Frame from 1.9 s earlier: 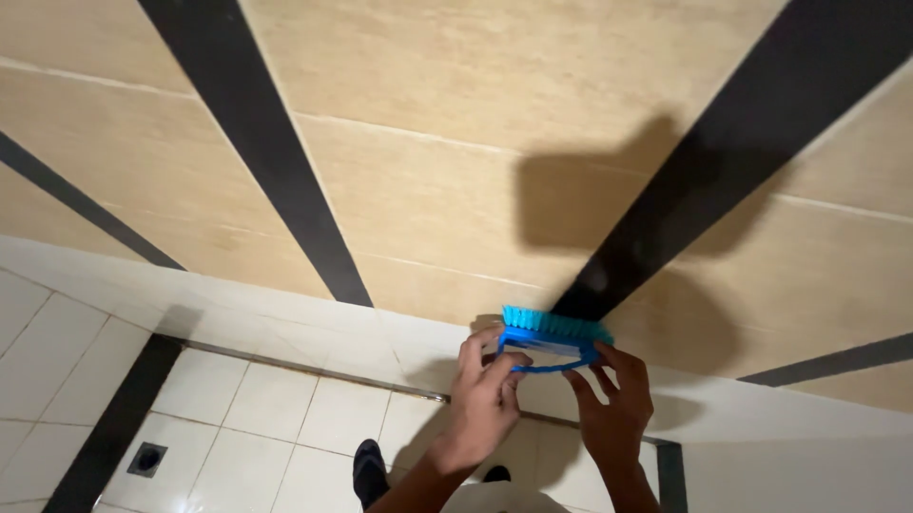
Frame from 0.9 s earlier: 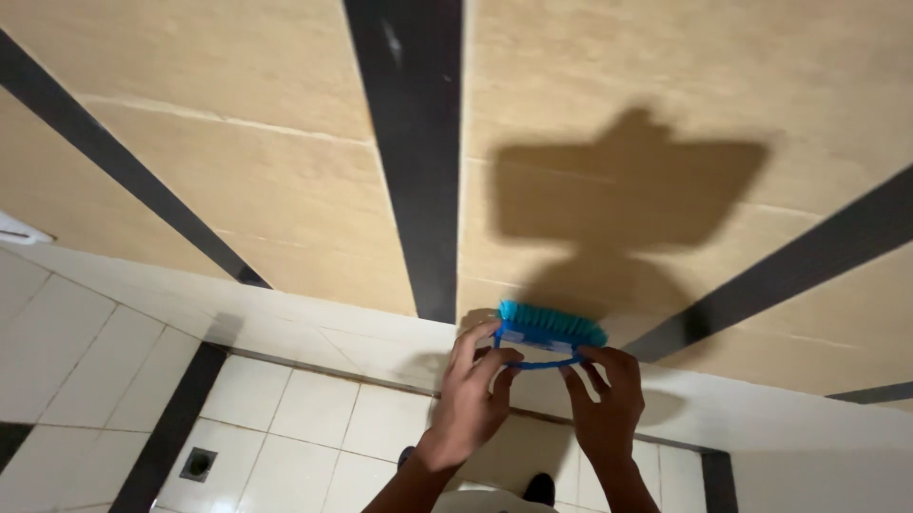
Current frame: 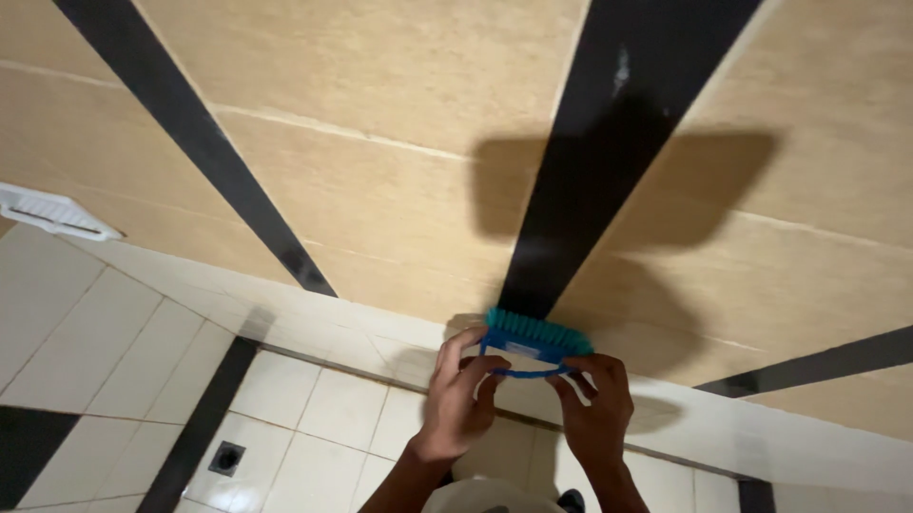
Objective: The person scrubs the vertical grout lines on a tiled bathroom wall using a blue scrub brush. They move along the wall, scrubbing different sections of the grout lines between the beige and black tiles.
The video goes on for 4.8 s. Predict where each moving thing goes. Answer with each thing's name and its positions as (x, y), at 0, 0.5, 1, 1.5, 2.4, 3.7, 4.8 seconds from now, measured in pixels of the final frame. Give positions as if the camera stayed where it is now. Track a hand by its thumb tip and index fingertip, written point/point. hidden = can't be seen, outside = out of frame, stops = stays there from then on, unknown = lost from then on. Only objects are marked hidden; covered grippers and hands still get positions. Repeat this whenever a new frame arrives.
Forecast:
blue scrub brush: (535, 342) (627, 363) (732, 391) (777, 403) (631, 363) (579, 350) (700, 383)
left hand: (498, 378)/(502, 365) (591, 401)/(599, 388) (696, 428)/(715, 415) (749, 444)/(760, 429) (576, 411)/(623, 376) (536, 396)/(568, 367) (668, 432)/(698, 416)
right hand: (553, 377)/(568, 361) (643, 399)/(658, 383) (743, 424)/(761, 408) (782, 438)/(806, 421) (645, 399)/(659, 383) (597, 391)/(605, 367) (708, 425)/(716, 403)

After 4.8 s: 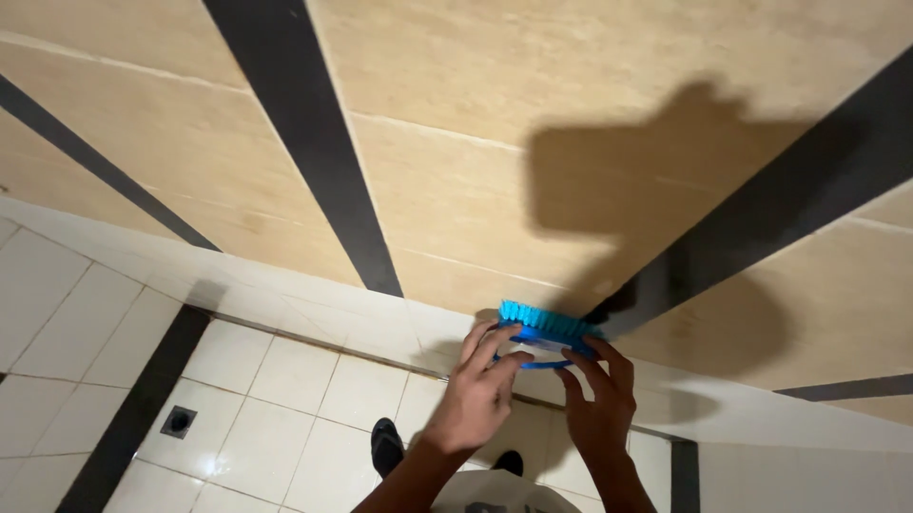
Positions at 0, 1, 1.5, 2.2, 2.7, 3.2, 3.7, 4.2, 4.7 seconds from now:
blue scrub brush: (548, 332) (387, 292) (368, 287) (494, 319) (554, 336) (505, 323) (424, 303) (363, 289) (396, 296)
left hand: (503, 377)/(527, 360) (344, 324)/(351, 310) (318, 323)/(331, 305) (452, 354)/(467, 344) (517, 374)/(533, 363) (464, 360)/(475, 349) (388, 336)/(393, 322) (325, 320)/(327, 306) (358, 327)/(362, 314)
right hand: (563, 374)/(569, 353) (409, 330)/(412, 315) (395, 327)/(395, 310) (514, 359)/(518, 342) (572, 376)/(578, 358) (524, 363)/(528, 345) (447, 342)/(451, 327) (387, 328)/(391, 311) (420, 334)/(426, 318)

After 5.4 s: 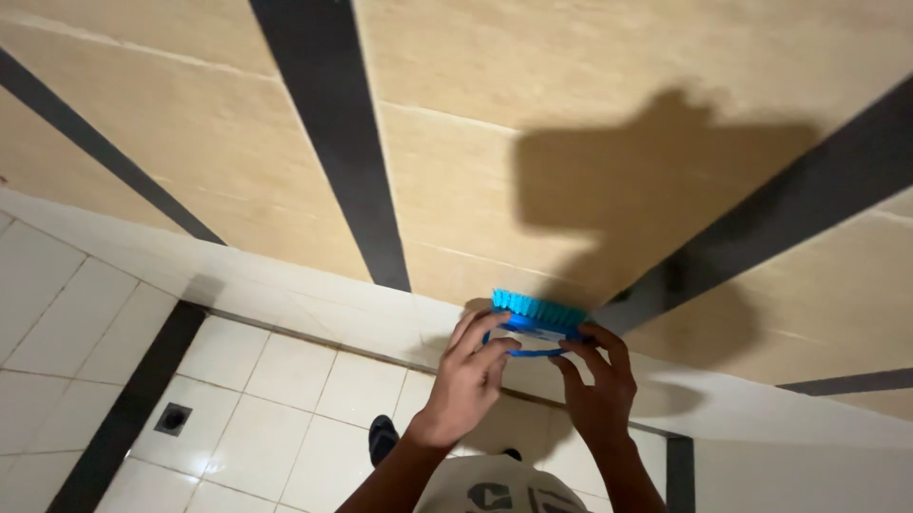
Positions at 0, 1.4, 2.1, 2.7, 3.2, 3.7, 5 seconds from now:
blue scrub brush: (539, 322) (443, 294) (374, 277) (449, 292) (554, 317) (619, 336) (471, 288)
left hand: (503, 355)/(515, 349) (409, 326)/(407, 316) (336, 309)/(337, 295) (410, 326)/(410, 310) (515, 351)/(522, 339) (582, 368)/(599, 357) (428, 321)/(427, 307)
right hand: (559, 360)/(566, 345) (464, 333)/(469, 318) (397, 313)/(402, 300) (472, 332)/(477, 319) (570, 357)/(579, 343) (633, 374)/(649, 356) (494, 327)/(498, 310)

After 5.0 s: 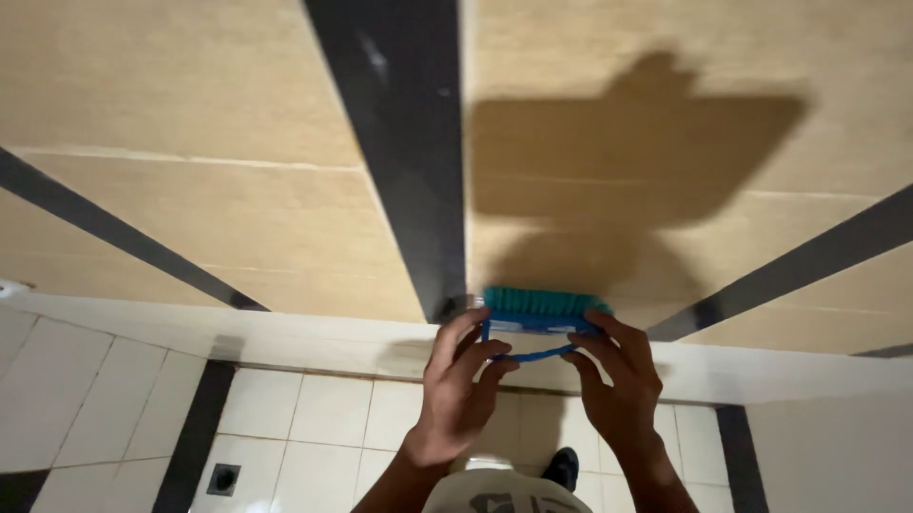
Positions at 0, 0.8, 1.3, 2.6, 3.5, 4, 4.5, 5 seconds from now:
blue scrub brush: (544, 319) (398, 308) (450, 310) (610, 324) (448, 313) (399, 319) (384, 327) (396, 314)
left hand: (509, 362)/(508, 349) (364, 349)/(355, 336) (416, 351)/(410, 342) (584, 369)/(601, 353) (418, 354)/(416, 341) (370, 354)/(366, 346) (357, 361)/(350, 353) (367, 354)/(364, 343)
right hand: (571, 353)/(575, 336) (430, 340)/(430, 323) (484, 345)/(488, 328) (632, 359)/(639, 340) (478, 343)/(481, 329) (430, 349)/(428, 331) (415, 355)/(413, 339) (430, 344)/(430, 332)

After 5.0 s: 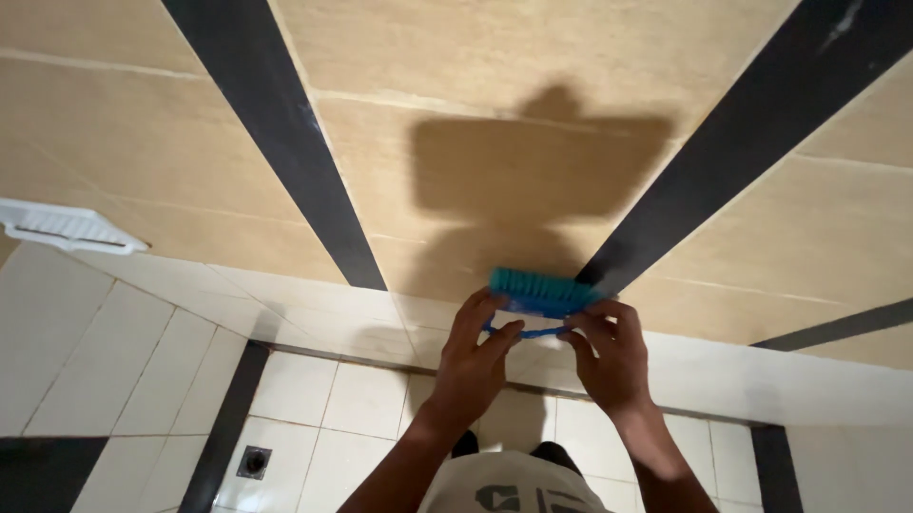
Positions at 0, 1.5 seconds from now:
blue scrub brush: (542, 301) (614, 306)
left hand: (518, 338)/(520, 326) (595, 346)/(597, 334)
right hand: (567, 334)/(572, 322) (631, 338)/(644, 328)

